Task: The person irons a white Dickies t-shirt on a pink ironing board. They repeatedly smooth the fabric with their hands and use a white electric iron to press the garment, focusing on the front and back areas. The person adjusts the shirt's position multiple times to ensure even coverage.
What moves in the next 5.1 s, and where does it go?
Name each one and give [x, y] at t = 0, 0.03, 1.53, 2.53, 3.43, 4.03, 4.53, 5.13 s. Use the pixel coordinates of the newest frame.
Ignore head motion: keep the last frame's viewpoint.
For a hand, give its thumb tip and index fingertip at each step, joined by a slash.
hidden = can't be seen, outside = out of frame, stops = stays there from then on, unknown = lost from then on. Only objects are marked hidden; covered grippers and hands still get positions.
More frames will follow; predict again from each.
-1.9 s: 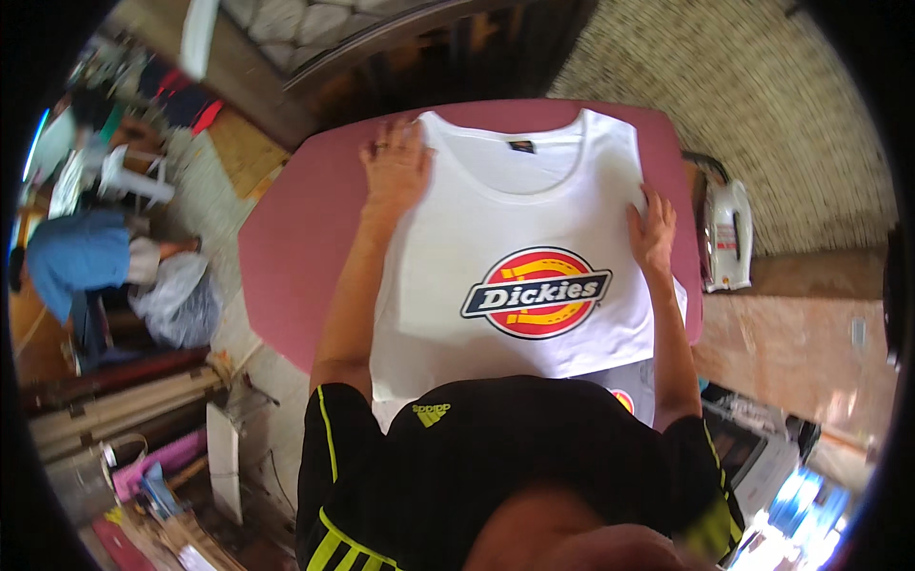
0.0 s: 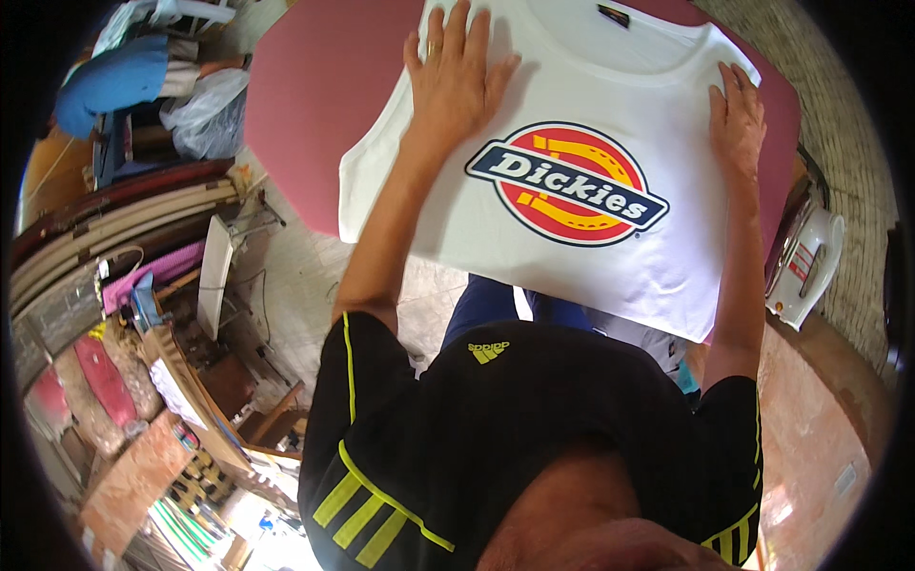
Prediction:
white electric iron: [805, 266] [805, 266] [805, 266] [791, 265] [709, 289] [661, 297] [706, 284] [726, 113]
left hand: [513, 70]/[480, 20] [505, 86]/[468, 35] [660, 304]/[698, 268] [700, 83]/[713, 43] [707, 77]/[719, 45] [707, 74]/[719, 44] [708, 71]/[720, 45] [699, 57]/[712, 34]
right hand: [713, 87]/[720, 62] [713, 88]/[721, 63] [716, 287]/[753, 266] [816, 247]/[811, 240] [728, 283]/[740, 273] [669, 304]/[685, 283] [734, 278]/[742, 275] [769, 107]/[778, 93]

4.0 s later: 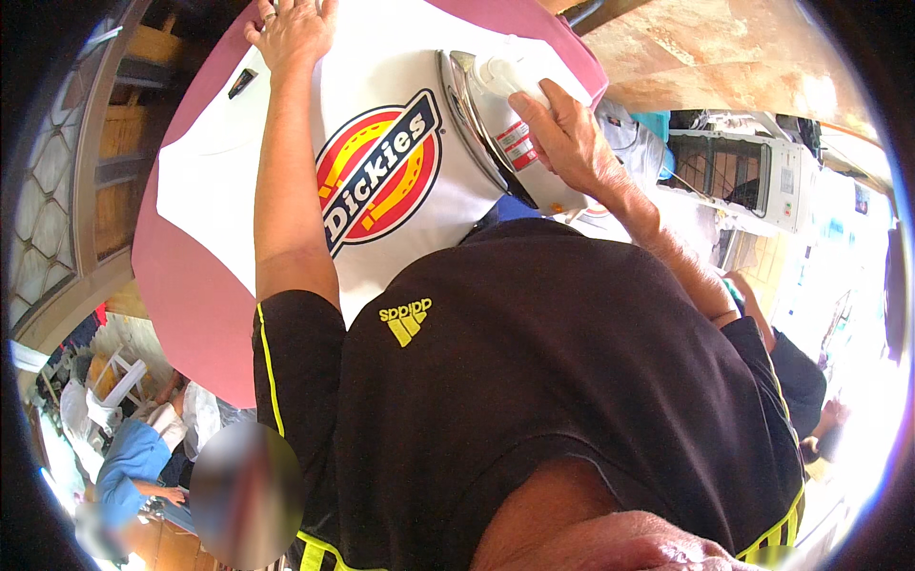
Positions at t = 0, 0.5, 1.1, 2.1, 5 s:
white electric iron: [515, 131] [517, 80] outside outside [268, 146]
left hand: [327, 0]/outside outside [313, 1]/outside [286, 6]/outside [160, 147]/[165, 157]
right hand: [524, 125]/[511, 100] [519, 48]/[525, 35] outside outside [239, 157]/[233, 131]

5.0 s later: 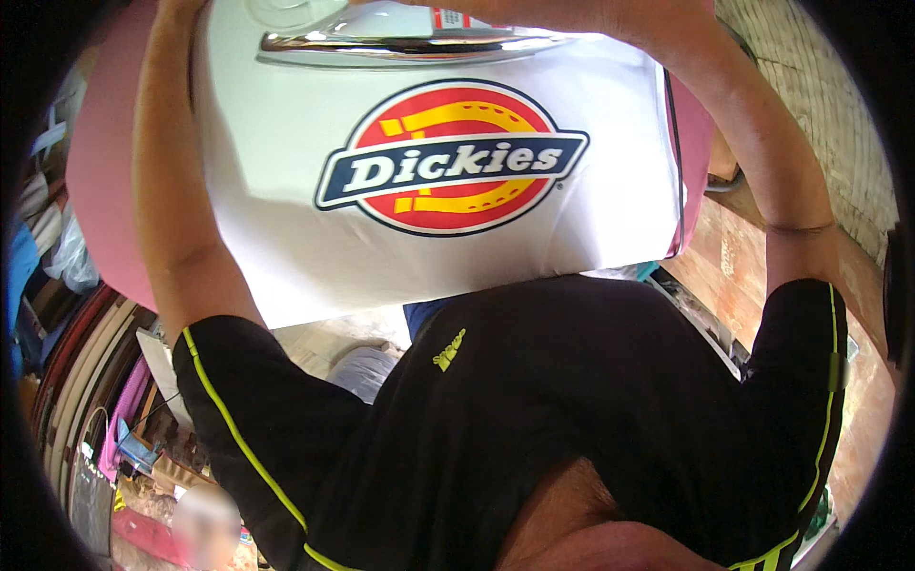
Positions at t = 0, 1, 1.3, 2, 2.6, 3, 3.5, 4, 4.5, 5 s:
white electric iron: [407, 29] outside outside outside outside [248, 63] [221, 269] [238, 347] [316, 277] [530, 339]
left hand: outside outside outside outside [131, 46]/[132, 38] [206, 253]/[205, 264] [236, 313]/[217, 316] [309, 328]/[286, 338] [552, 320]/[563, 297] [293, 244]/[250, 213]

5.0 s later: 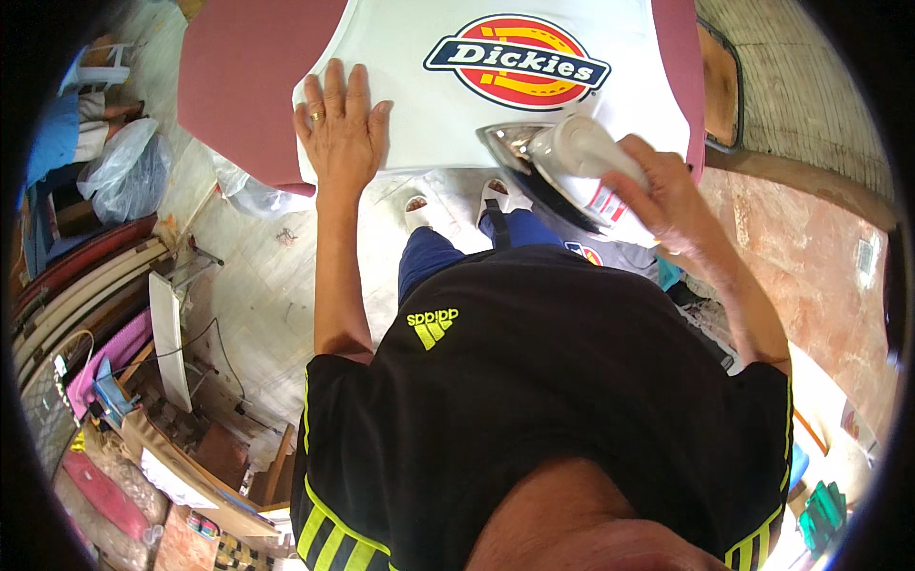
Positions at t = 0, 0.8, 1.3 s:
white electric iron: [575, 174] [489, 149] [639, 248]
left hand: [382, 103]/[358, 70] [334, 122]/[320, 88] [527, 167]/[547, 122]
right hand: [597, 176]/[602, 161] [484, 189]/[512, 167] [666, 253]/[660, 246]

